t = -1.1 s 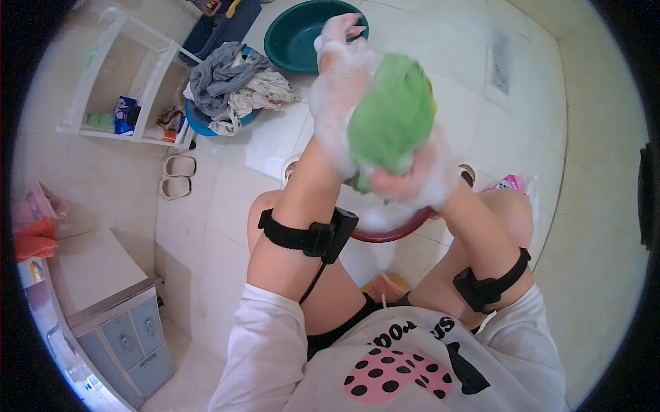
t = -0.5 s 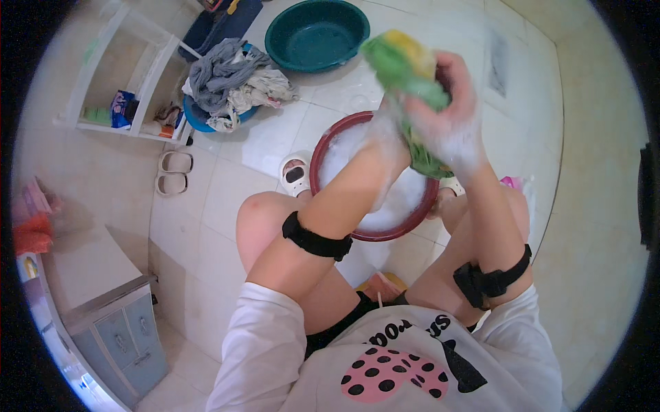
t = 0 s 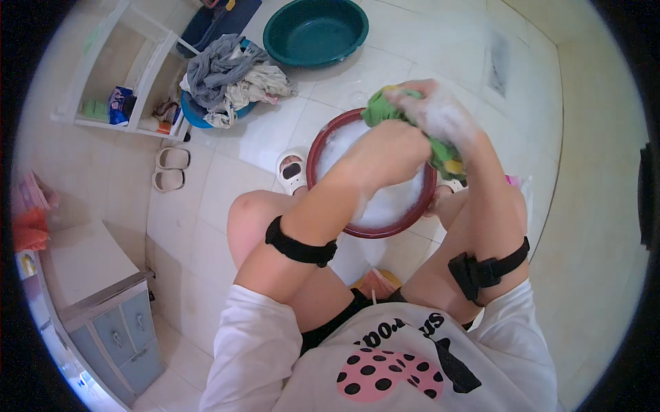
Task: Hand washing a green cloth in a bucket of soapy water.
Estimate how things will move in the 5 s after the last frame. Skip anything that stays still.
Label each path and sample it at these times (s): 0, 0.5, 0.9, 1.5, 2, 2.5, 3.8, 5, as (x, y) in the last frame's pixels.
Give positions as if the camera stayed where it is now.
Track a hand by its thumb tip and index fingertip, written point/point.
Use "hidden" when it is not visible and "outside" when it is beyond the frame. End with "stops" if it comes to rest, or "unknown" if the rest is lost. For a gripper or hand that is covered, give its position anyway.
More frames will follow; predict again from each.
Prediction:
green cloth with yellow trim: (418, 126) (468, 103) (405, 69) (424, 68) (439, 107) (443, 119) (413, 94) (402, 113)
left hand: (427, 153)/(427, 147) (474, 89)/(450, 59) (378, 13)/(361, 12) (380, 53)/(379, 51) (419, 79)/(403, 69) (424, 75)/(402, 57) (318, 50)/(296, 36) (361, 72)/(385, 70)
right hand: (395, 102)/(392, 98) (501, 57)/(465, 48) (422, 73)/(420, 59) (414, 75)/(441, 60) (436, 71)/(439, 65) (439, 81)/(428, 73) (520, 81)/(508, 60) (444, 107)/(438, 99)

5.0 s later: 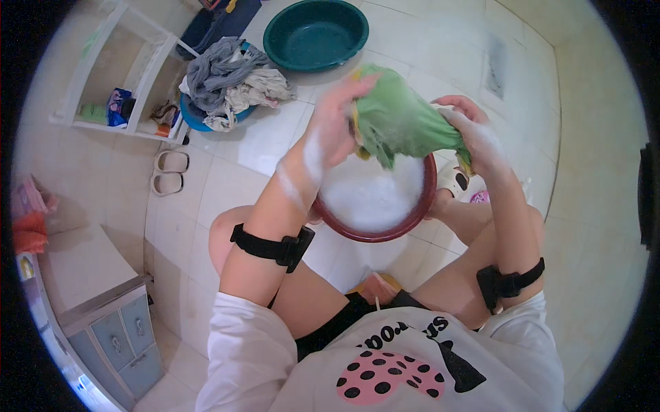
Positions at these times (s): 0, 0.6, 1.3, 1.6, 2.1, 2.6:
green cloth with yellow trim: (404, 118) (382, 133) (466, 105) (460, 97) (405, 102) (404, 101)
left hand: (364, 77)/(388, 74) (325, 122)/(376, 101) (393, 159)/(417, 138) (416, 112)/(413, 77) (375, 128)/(381, 104) (398, 107)/(397, 82)
right hand: (445, 111)/(439, 103) (441, 107)/(412, 121) (537, 71)/(522, 53) (539, 80)/(524, 58) (469, 70)/(446, 50) (437, 76)/(432, 71)

